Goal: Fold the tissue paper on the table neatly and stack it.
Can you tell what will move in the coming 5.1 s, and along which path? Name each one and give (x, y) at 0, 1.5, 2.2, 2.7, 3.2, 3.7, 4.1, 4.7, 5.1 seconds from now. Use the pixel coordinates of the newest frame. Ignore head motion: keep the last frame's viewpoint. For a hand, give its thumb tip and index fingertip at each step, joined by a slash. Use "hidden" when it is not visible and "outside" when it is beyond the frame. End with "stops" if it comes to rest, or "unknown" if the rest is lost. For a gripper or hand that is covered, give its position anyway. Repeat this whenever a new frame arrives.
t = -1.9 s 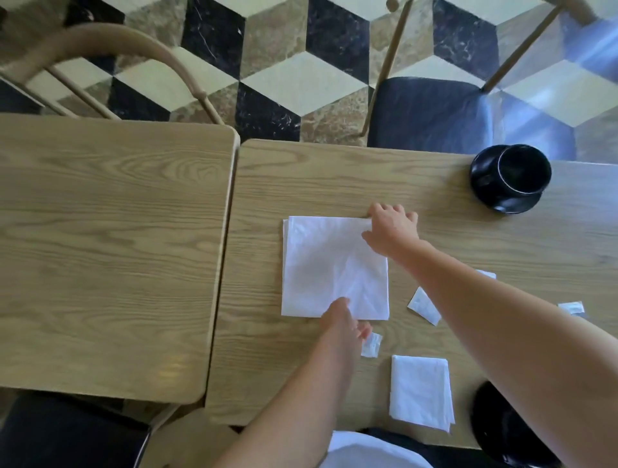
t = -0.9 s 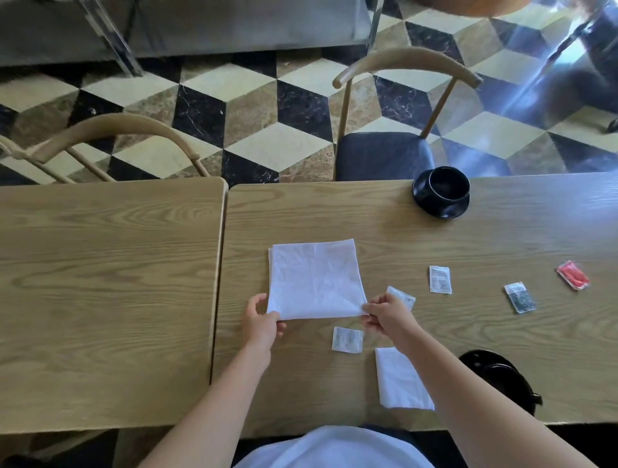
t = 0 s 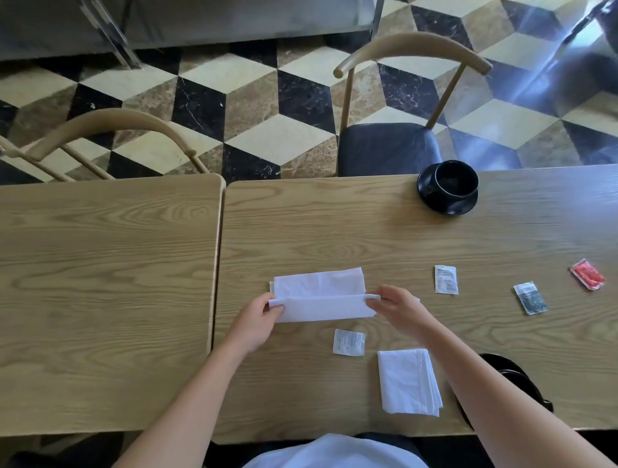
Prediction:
white tissue napkin: (321, 296) (323, 288) (320, 289) (315, 296) (319, 301) (313, 336) (319, 341) (316, 322) (311, 318)
left hand: (280, 307)/(278, 313) (291, 274)/(285, 287) (296, 265)/(312, 300) (316, 314)/(321, 325) (309, 301)/(309, 300) (299, 349)/(303, 331) (307, 358)/(315, 334) (289, 347)/(304, 346) (295, 313)/(293, 339)
right hand: (367, 301)/(373, 307) (345, 271)/(353, 275) (349, 266)/(344, 286) (342, 287)/(341, 281) (327, 299)/(328, 300) (328, 358)/(326, 318) (331, 356)/(316, 337) (338, 349)/(329, 349) (327, 315)/(342, 333)

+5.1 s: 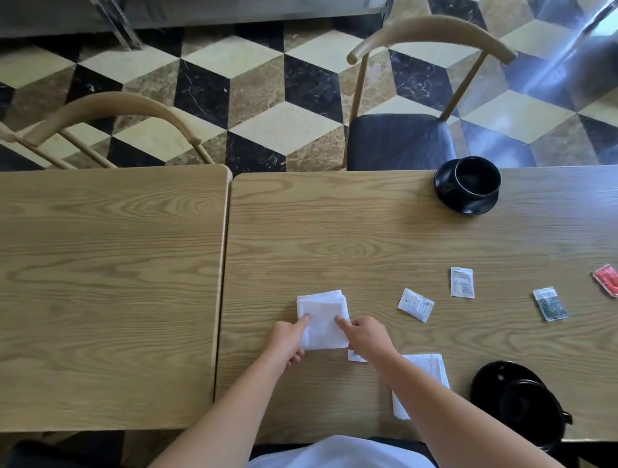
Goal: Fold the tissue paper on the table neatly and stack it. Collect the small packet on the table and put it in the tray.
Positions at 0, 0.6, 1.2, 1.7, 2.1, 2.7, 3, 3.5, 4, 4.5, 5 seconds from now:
white tissue napkin: (323, 320) (322, 315) (323, 321) (360, 311) (462, 289) (538, 213) (539, 199) stops
small white packet: (356, 354) (356, 354) (356, 354) (356, 354) (356, 354) hidden hidden hidden (361, 350) (364, 349) (394, 314)
left hand: (305, 314)/(303, 340) (317, 303)/(317, 328) (302, 321)/(291, 330) (347, 324)/(351, 319) (440, 293)/(440, 278) (515, 214)/(524, 215) (510, 201)/(527, 195) (521, 215)/(519, 218) (357, 347)/(355, 344) (360, 345)/(363, 337) (402, 306)/(406, 305)
right hand: (338, 317)/(354, 337) (324, 306)/(317, 321) (339, 323)/(353, 328) (378, 325)/(384, 329) (482, 305)/(482, 294) (558, 220)/(553, 218) (555, 207)/(550, 207) (556, 229)/(560, 225) (424, 323)/(424, 312) (416, 308)/(421, 296) (431, 313)/(429, 314)

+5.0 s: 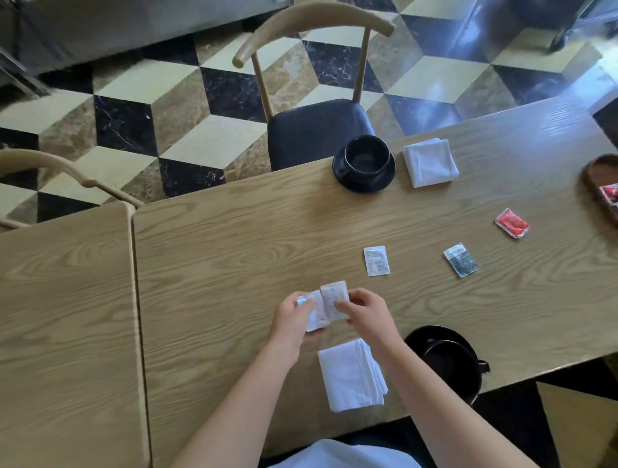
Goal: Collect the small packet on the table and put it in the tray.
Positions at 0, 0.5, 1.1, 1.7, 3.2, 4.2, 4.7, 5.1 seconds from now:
small white packet: (312, 310) (380, 284) hidden hidden hidden hidden hidden hidden
small white packet: (335, 299) (387, 281) (377, 262) (427, 254) hidden hidden hidden hidden
dark green and white packet: (461, 261) (461, 261) (452, 256) (441, 248) hidden hidden hidden hidden
red sauce packet: (513, 223) (513, 223) (513, 223) (513, 223) (508, 460) hidden hidden outside
left hand: (313, 301)/(317, 300) (390, 281)/(391, 273) (381, 259)/(371, 254) (434, 238)/(452, 241) outside unknown
right hand: (337, 302)/(336, 304) (397, 282)/(405, 280) (452, 255)/(463, 254) (445, 246)/(448, 247) outside unknown

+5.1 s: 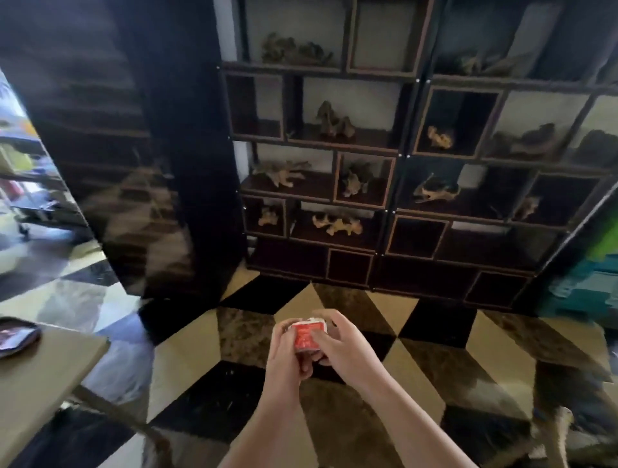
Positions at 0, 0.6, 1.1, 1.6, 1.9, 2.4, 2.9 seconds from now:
red sauce packet: (309, 335) (182, 273) (81, 288) (32, 295) (16, 303) outside outside
left hand: (298, 328)/(311, 325) (166, 275)/(180, 267) (74, 294)/(74, 302) (30, 306)/(26, 305) (20, 312)/(12, 313) outside (7, 320)/outside
right hand: (310, 325)/(309, 312) (178, 269)/(179, 266) (80, 283)/(82, 282) (36, 297)/(38, 295) (23, 306)/(27, 305) (1, 318)/(11, 314) (14, 306)/(13, 302)

